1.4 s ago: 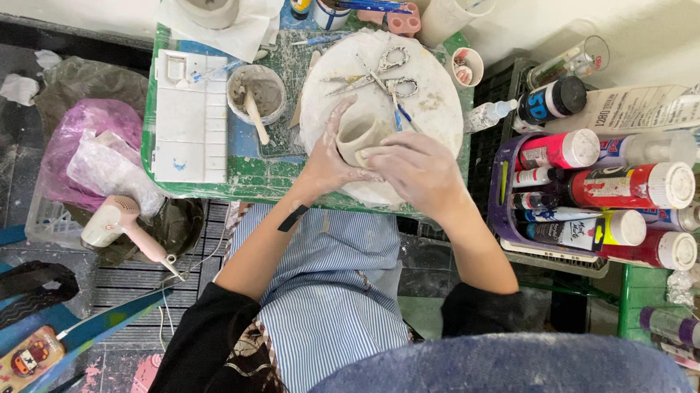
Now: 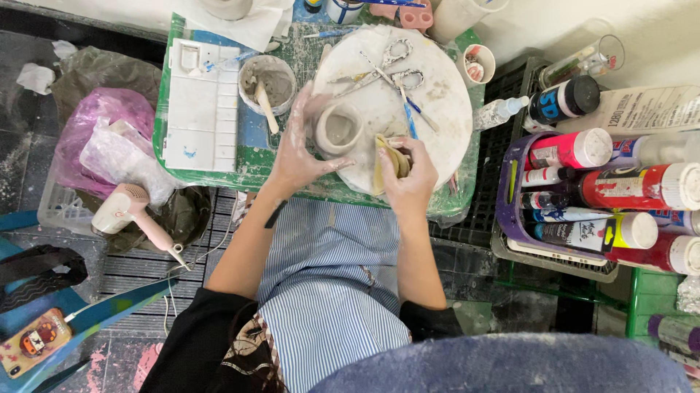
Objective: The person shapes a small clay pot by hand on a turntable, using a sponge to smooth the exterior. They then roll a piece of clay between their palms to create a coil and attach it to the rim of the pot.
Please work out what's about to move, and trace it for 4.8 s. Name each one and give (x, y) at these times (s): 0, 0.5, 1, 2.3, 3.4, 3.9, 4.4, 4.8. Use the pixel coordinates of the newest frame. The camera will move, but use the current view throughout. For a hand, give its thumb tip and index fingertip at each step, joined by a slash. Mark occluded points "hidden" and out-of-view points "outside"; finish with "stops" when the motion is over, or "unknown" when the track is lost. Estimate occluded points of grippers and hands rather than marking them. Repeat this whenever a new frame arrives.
small gray clay pot: (338, 130) (347, 142) (344, 149) (367, 166) (364, 165) (364, 166) (345, 169) (359, 170)
yellow sponge: (385, 164) (419, 169) (417, 166) (441, 169) (400, 182) (375, 187) (351, 133) (364, 137)
lump of gray clay: (401, 163) (401, 163) (407, 150) (453, 106) stops
left hand: (353, 163)/(312, 86) (367, 164)/(332, 101) (359, 171)/(324, 103) (370, 201)/(348, 133) (378, 187)/(358, 136) (376, 191)/(361, 139) (369, 179)/(363, 145) (377, 192)/(357, 142)
right hand: (385, 152)/(396, 143) (400, 165)/(422, 125) (389, 162)/(410, 132) (433, 177)/(449, 158) (409, 203)/(403, 186) (383, 210)/(377, 198) (351, 168)/(349, 150) (374, 164)/(368, 143)

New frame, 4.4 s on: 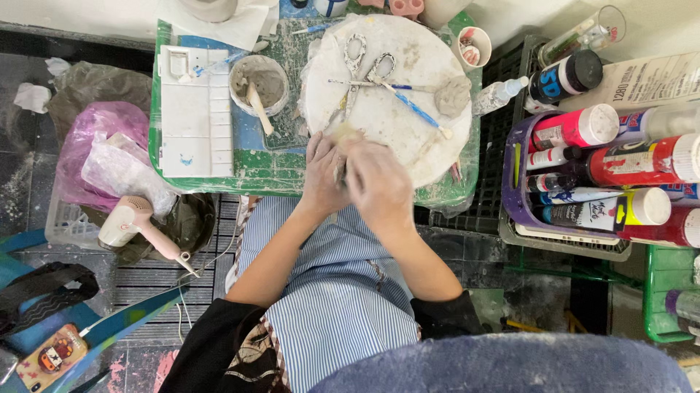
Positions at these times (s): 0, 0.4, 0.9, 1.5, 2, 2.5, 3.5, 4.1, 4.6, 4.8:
small gray clay pot: (346, 166) (360, 166) stops
yellow sponge: (346, 135) (362, 138) (411, 122) (404, 126) stops
left hand: (371, 175)/(363, 141) (379, 187)/(357, 138) (374, 190)/(350, 126) (378, 192)/(352, 130) (371, 192)/(332, 111) stops
right hand: (351, 165)/(348, 148) (375, 160)/(368, 139) (415, 141)/(425, 113) (369, 143)/(367, 130) (374, 147)/(376, 135) (371, 143)/(368, 118) (355, 179)/(349, 156) (374, 175)/(383, 139) (395, 170)/(392, 154) (392, 168)/(394, 144)

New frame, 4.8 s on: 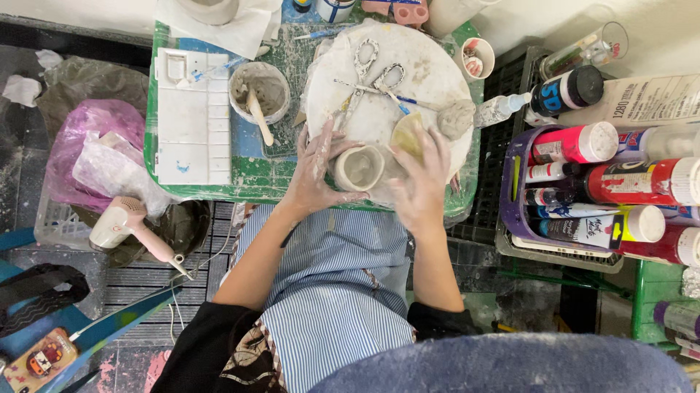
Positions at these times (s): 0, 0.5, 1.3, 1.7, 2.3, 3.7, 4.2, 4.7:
small gray clay pot: (359, 169) (356, 170) (360, 170) (358, 169) (357, 169) (364, 143) stops
left hand: (366, 199)/(329, 121) (368, 200)/(330, 121) (368, 202)/(329, 121) (367, 200)/(328, 120) (378, 196)/(342, 139) (372, 170)/(332, 102) (375, 177)/(355, 115) (374, 175)/(354, 115)
right hand: (390, 177)/(392, 153) (360, 183)/(370, 151) (361, 151)/(349, 109) (398, 170)/(392, 154) (389, 195)/(400, 160) (476, 64)/(481, 49) outside (419, 34)/(420, 30)

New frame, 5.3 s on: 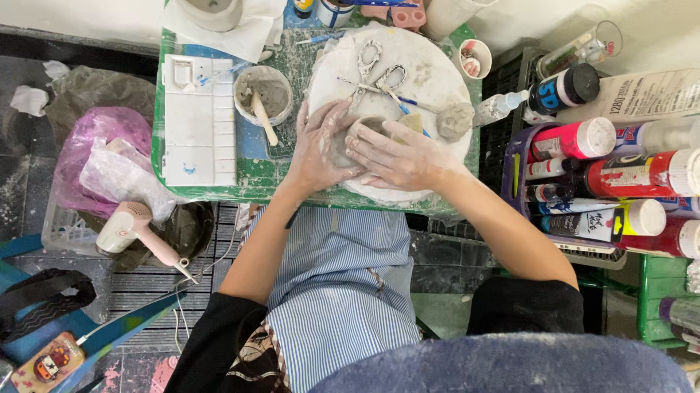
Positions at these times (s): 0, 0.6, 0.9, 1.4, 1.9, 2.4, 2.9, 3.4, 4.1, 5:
small gray clay pot: (366, 139) (363, 138) (368, 137) (367, 138) (368, 138) (367, 138) (368, 137) (370, 139) (372, 142) (392, 148)
left hand: (366, 172)/(356, 116) (366, 176)/(346, 101) (365, 190)/(347, 101) (364, 195)/(346, 102) (364, 194)/(344, 99) (366, 195)/(348, 102) (366, 194)/(346, 101) (366, 190)/(347, 104) (372, 190)/(346, 111) (395, 180)/(383, 116)
right hand: (368, 183)/(357, 150) (374, 189)/(361, 157) (361, 192)/(354, 154) (371, 195)/(352, 162) (376, 180)/(364, 156) (361, 165)/(376, 152) (367, 166)/(376, 151) (368, 166)/(373, 150) (364, 186)/(382, 153) (398, 175)/(421, 141)

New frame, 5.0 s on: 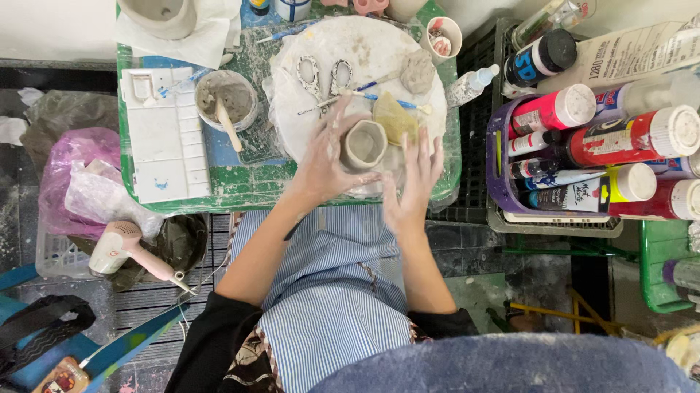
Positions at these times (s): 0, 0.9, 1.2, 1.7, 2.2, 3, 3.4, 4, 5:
yellow sponge: (395, 118) (395, 118) (395, 118) (395, 118) (395, 118) (391, 126) (407, 150) (397, 54) (392, 50)
left hand: (377, 177)/(356, 112) (380, 179)/(346, 104) (378, 181)/(340, 99) (370, 179)/(345, 105) (339, 177)/(321, 131) (297, 90)/(299, 51) (333, 169)/(337, 111) (364, 175)/(339, 104) (364, 183)/(352, 130)
right hand: (379, 171)/(399, 134) (360, 159)/(366, 129) (371, 154)/(369, 129) (358, 157)/(372, 156) (387, 165)/(398, 145) (394, 152)/(409, 129) (416, 158)/(425, 140) (401, 78)/(408, 61) (366, 125)/(364, 101)

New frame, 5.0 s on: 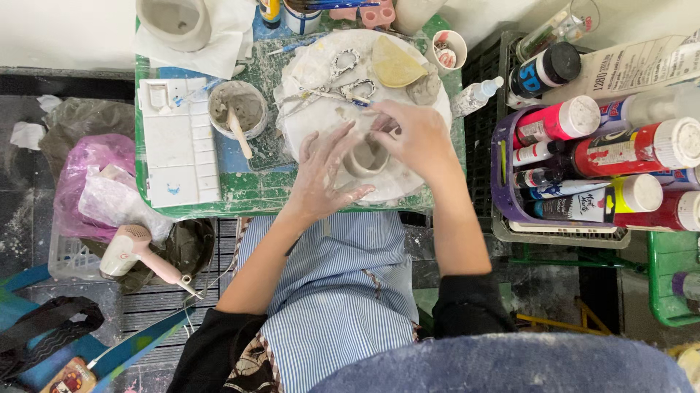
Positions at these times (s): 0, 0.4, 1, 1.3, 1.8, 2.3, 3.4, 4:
left hand: (369, 191)/(357, 140) (372, 187)/(354, 129) (370, 187)/(344, 128) (371, 189)/(344, 128) (370, 189)/(348, 132) (361, 138)/(356, 125) (346, 146)/(358, 126) (352, 161)/(363, 128)
right hand: (371, 135)/(369, 112) (384, 131)/(378, 111) (373, 155)/(376, 127) (377, 145)/(375, 122) (360, 167)/(356, 143) (376, 138)/(377, 127) (366, 142)/(352, 101) (386, 127)/(380, 96)

